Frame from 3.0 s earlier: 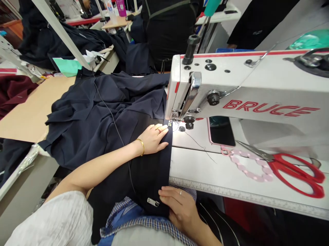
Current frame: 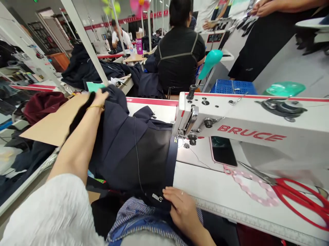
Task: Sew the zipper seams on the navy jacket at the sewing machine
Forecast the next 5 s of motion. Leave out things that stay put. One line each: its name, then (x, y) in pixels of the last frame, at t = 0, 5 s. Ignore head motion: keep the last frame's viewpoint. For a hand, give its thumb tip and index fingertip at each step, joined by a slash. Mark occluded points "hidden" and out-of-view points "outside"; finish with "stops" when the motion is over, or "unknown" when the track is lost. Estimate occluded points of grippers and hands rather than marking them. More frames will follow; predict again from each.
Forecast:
navy jacket with zipper: (129, 147) (116, 149)
left hand: (116, 92)/(114, 93) (164, 195)/(165, 194)
right hand: (175, 203)/(163, 197) (168, 198)/(164, 190)

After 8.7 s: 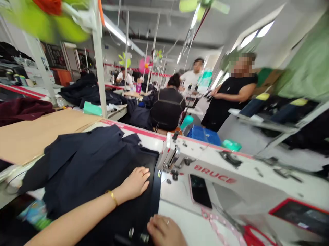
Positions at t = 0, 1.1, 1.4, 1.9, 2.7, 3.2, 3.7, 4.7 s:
navy jacket with zipper: (98, 179) (116, 163) (113, 163) (118, 155) (115, 166) (115, 163) (115, 162) (115, 165)
left hand: (147, 181)/(151, 175) (155, 189)/(158, 181) (156, 182)/(157, 177) (156, 174)/(160, 174) (155, 205)/(153, 208) (154, 204)/(154, 210) (154, 203)/(155, 210) (154, 184)/(151, 183)

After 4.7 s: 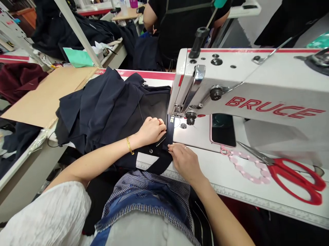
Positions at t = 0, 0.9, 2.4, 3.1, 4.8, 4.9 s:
navy jacket with zipper: (117, 120) (118, 114) (117, 111) (117, 111) (109, 113) (110, 114)
left hand: (165, 131)/(163, 130) (163, 123)/(168, 120) (167, 120)/(168, 121) (168, 118)/(166, 119) (161, 137)/(166, 136) (161, 141)/(165, 141)
right hand: (172, 150)/(169, 153) (165, 144)/(167, 125) (177, 134)/(170, 135) (174, 135)/(170, 135) (170, 145)/(171, 143) (171, 145)/(170, 143)

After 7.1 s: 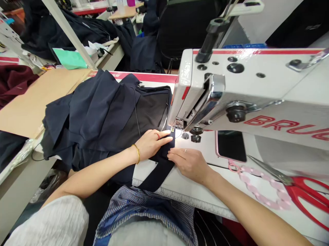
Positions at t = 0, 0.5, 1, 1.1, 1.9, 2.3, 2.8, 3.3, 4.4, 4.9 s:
navy jacket with zipper: (109, 124) (108, 122) (108, 122) (107, 125) (105, 133) (112, 127) (110, 125) (110, 126) (103, 125) (107, 122)
left hand: (162, 142)/(170, 139) (165, 139)/(168, 140) (161, 141)/(165, 143) (159, 153)/(161, 154) (167, 148)/(166, 150) (166, 146)/(168, 147) (166, 144)/(166, 146) (167, 146)/(167, 148) (163, 133)/(170, 131) (167, 143)/(170, 137)
right hand: (176, 155)/(169, 157) (176, 153)/(169, 155) (174, 146)/(169, 146) (174, 146)/(169, 146) (173, 155)/(173, 154) (173, 155)/(174, 154) (174, 155)/(172, 153) (174, 154)/(173, 154) (173, 152)/(170, 149) (173, 149)/(171, 148)

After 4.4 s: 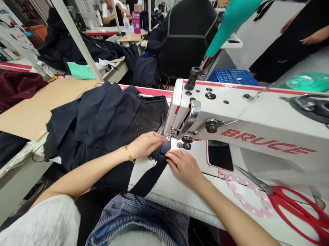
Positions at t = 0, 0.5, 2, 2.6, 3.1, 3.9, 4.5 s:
navy jacket with zipper: (107, 131) (110, 129) (112, 126) (111, 126) (108, 125) (106, 127) (107, 124)
left hand: (160, 141)/(166, 140) (163, 151)/(166, 146) (165, 150)/(166, 150) (165, 152)/(166, 150) (165, 143)/(161, 142) stops
right hand: (168, 159)/(166, 157) (168, 157)/(167, 155) (171, 155)/(168, 153) (171, 154)/(167, 153) (171, 150)/(167, 145) (181, 142)/(177, 149) (181, 143)/(177, 150)

